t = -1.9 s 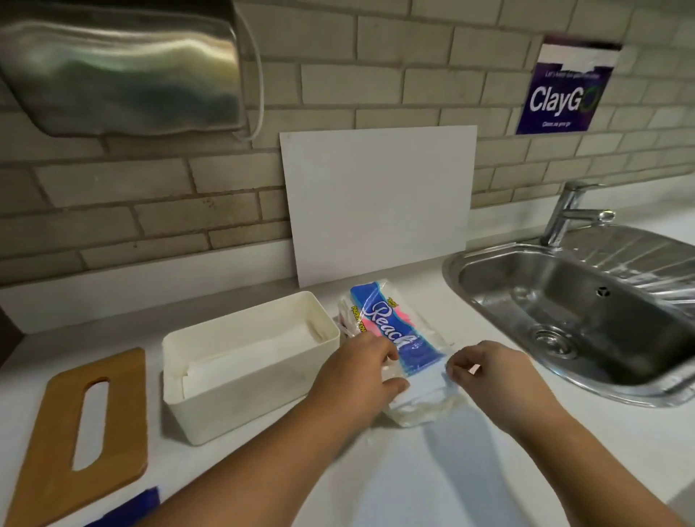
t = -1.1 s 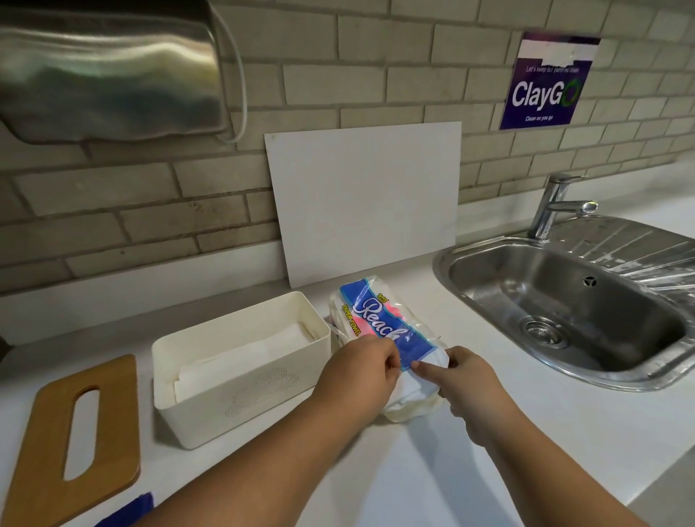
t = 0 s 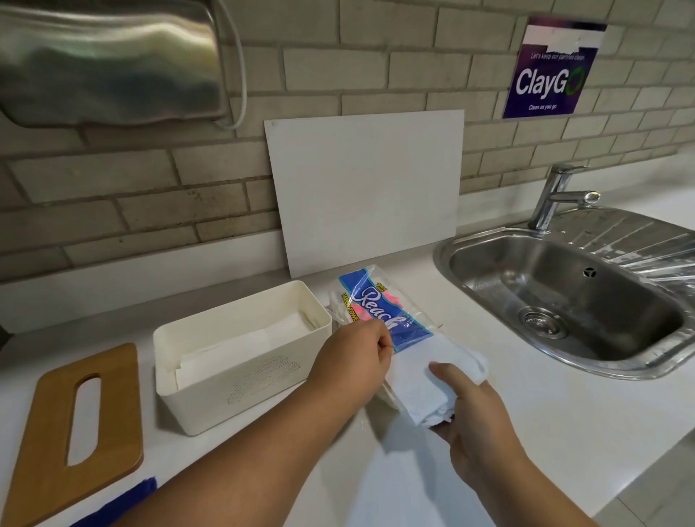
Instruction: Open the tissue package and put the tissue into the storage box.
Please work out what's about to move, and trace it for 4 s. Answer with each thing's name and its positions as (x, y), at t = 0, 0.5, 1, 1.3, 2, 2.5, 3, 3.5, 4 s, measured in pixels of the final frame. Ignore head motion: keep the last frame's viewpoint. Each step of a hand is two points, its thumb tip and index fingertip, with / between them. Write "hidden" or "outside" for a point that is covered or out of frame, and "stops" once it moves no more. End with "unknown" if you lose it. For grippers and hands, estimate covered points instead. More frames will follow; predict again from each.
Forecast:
Reach plastic tissue package: (380, 324) (382, 324) (383, 324) (380, 318) (380, 357) stops
stack of white tissues: (430, 376) (430, 381) (429, 382) (439, 381) (415, 299) (307, 295) (230, 297) (234, 325) (232, 344)
left hand: (387, 342)/(387, 346) (390, 343)/(391, 348) (393, 343)/(393, 346) (393, 341)/(403, 323) (313, 295)/(330, 293) (231, 276)/(274, 283) (186, 294)/(184, 280) (197, 317)/(198, 289) (193, 327)/(207, 316)
right hand: (427, 365)/(429, 347) (423, 370)/(450, 344) (418, 372)/(425, 353) (434, 379)/(433, 346) (498, 314)/(448, 266) (359, 279)/(347, 257) (284, 269)/(291, 247) (295, 285)/(278, 261) (288, 313)/(273, 295)

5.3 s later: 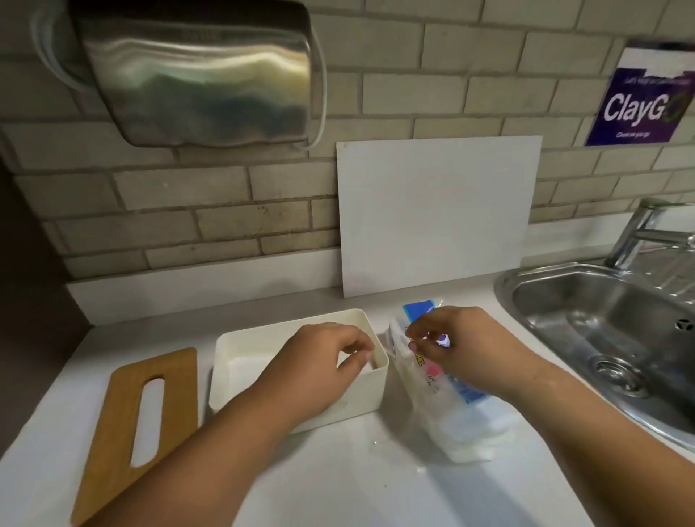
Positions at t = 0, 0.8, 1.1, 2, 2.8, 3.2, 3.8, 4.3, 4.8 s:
Reach plastic tissue package: (447, 382) (463, 376) (461, 371) (461, 368) (454, 360) (453, 359) (447, 350) stops
stack of white tissues: (478, 418) (478, 418) (478, 418) (485, 418) (507, 439) (536, 426) (434, 335) (301, 334) (297, 363)
left hand: (367, 349)/(375, 349) (467, 395)/(458, 398) (464, 394)/(461, 398) (463, 388)/(458, 393) (458, 390)/(450, 395) (459, 388)/(464, 383) (331, 308)/(382, 323) (252, 322)/(241, 294) (261, 348)/(273, 320)
right hand: (411, 341)/(405, 340) (498, 392)/(507, 387) (487, 396)/(502, 386) (480, 398)/(482, 385) (496, 430)/(486, 426) (530, 417)/(506, 386) (509, 336)/(484, 325) (360, 317)/(362, 278) (353, 342)/(333, 319)

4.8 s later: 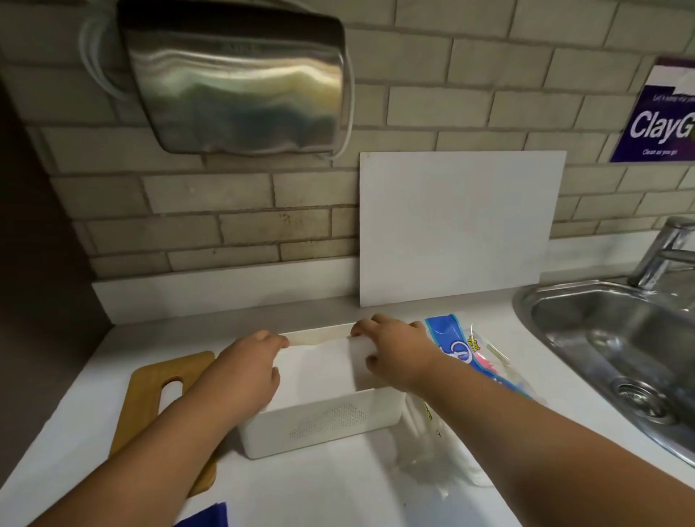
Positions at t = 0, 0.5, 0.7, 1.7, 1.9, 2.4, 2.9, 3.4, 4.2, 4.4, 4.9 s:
Reach plastic tissue package: (467, 369) (467, 369) (467, 369) (478, 391) (476, 389) (478, 389) (478, 389) (478, 386) (468, 370) (467, 369) (468, 384)
stack of white tissues: hidden hidden hidden (499, 444) (499, 444) (495, 441) (502, 441) (503, 439) (536, 454) (554, 460) (634, 449)
left hand: (281, 355)/(292, 327) (287, 378)/(276, 379) (299, 371)/(298, 368) (474, 415)/(473, 417) (475, 413)/(476, 417) (470, 411)/(479, 414) (471, 406)/(478, 410) (471, 407)/(479, 410) (466, 409)/(475, 411) (473, 411)/(475, 412) (468, 376)/(471, 396)
right hand: (372, 354)/(352, 328) (368, 361)/(358, 356) (370, 341)/(355, 332) (523, 425)/(520, 398) (512, 418)/(515, 403) (500, 412)/(507, 414) (516, 413)/(511, 409) (495, 408)/(508, 412) (535, 437)/(529, 420) (563, 442)/(542, 418) (653, 426)/(601, 388)

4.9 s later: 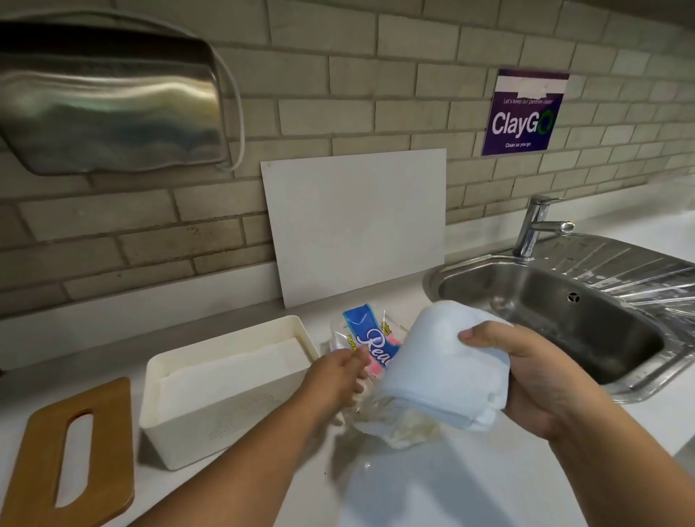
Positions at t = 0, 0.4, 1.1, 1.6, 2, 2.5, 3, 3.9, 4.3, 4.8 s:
Reach plastic tissue package: (375, 356) (374, 375) (374, 375) (374, 375) (374, 375) (374, 375) (374, 375) (383, 367) (381, 360) (372, 353)
stack of white tissues: (445, 366) (365, 323) (229, 348) (230, 370) stops
stack of white tissues: hidden hidden hidden hidden hidden hidden hidden (397, 417) (403, 410) (419, 408)
left hand: (367, 348)/(374, 366) (275, 297)/(322, 328) (182, 358)/(166, 307) (186, 344)/(185, 333) (178, 389)/(183, 375) (168, 409)/(167, 401) (326, 371)/(328, 360) (379, 393)/(380, 384) (376, 383)/(378, 380) (383, 370)/(368, 385)
right hand: (465, 349)/(439, 330) (402, 302)/(379, 292) (280, 324)/(277, 299) (283, 337)/(267, 320) (274, 361)/(256, 340) (278, 360)/(271, 345) (383, 335)/(381, 343) (398, 385)/(402, 374) (405, 387)/(404, 375) (428, 393)/(411, 381)

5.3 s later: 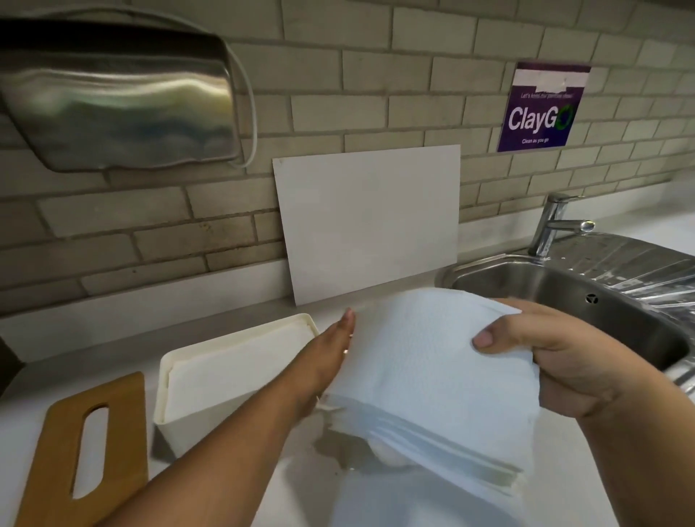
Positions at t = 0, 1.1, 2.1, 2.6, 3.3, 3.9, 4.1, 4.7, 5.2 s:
Reach plastic tissue package: (375, 448) (375, 448) (375, 448) (375, 448) (375, 448) (375, 448) (381, 375) (390, 368) (385, 361)
stack of white tissues: (434, 386) (235, 343) (243, 357) (245, 364) (240, 364) stops
left hand: (348, 306)/(358, 316) (181, 341)/(173, 302) (207, 341)/(208, 320) (204, 345)/(211, 339) (207, 387)/(218, 348) (295, 350)/(301, 333) (365, 364)/(369, 351) (370, 397)/(378, 383) (372, 392)/(383, 383)
right hand: (509, 378)/(427, 327) (289, 329)/(290, 284) (296, 312)/(290, 305) (296, 329)/(288, 312) (285, 357)/(289, 342) (379, 332)/(395, 349) (421, 384)/(432, 411) (390, 403)/(404, 386) (391, 404)/(399, 390)

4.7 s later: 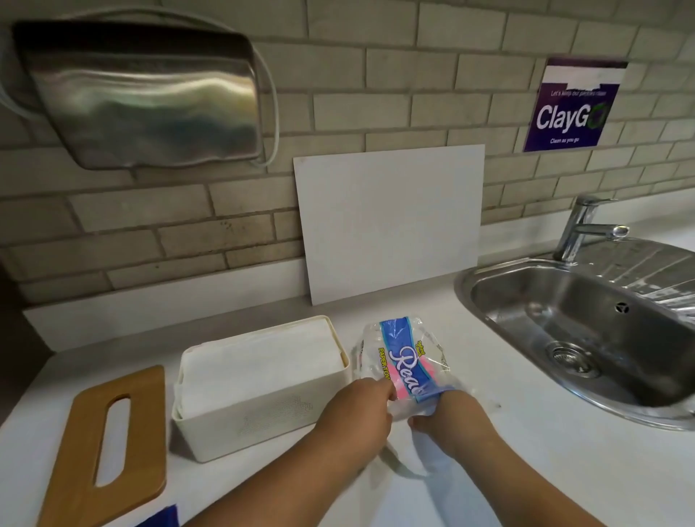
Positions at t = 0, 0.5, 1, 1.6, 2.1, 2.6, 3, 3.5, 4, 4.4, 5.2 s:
Reach plastic tissue package: (410, 375) (405, 367) (392, 355) (343, 363) stops
stack of white tissues: (413, 440) (421, 437) (491, 409) (324, 329) (254, 347) (260, 357) (262, 360) (266, 354) (263, 355) (264, 356) (252, 365)
left hand: (387, 402)/(396, 387) (389, 397)/(400, 388) (397, 353)/(400, 376) (262, 302)/(268, 288) (199, 346)/(181, 310) (184, 325)/(186, 315) (176, 347)/(179, 344) (178, 370)/(175, 360) (172, 373)/(170, 360) (171, 373)/(172, 356) (170, 348)/(178, 337)
right hand: (407, 409)/(421, 391) (408, 409)/(417, 395) (498, 391)/(464, 379) (368, 312)/(363, 289) (310, 337)/(308, 300) (319, 309)/(316, 303) (325, 312)/(320, 300) (195, 401)/(214, 365) (180, 394)/(195, 385) (195, 377)/(203, 371) (223, 350)/(222, 335)

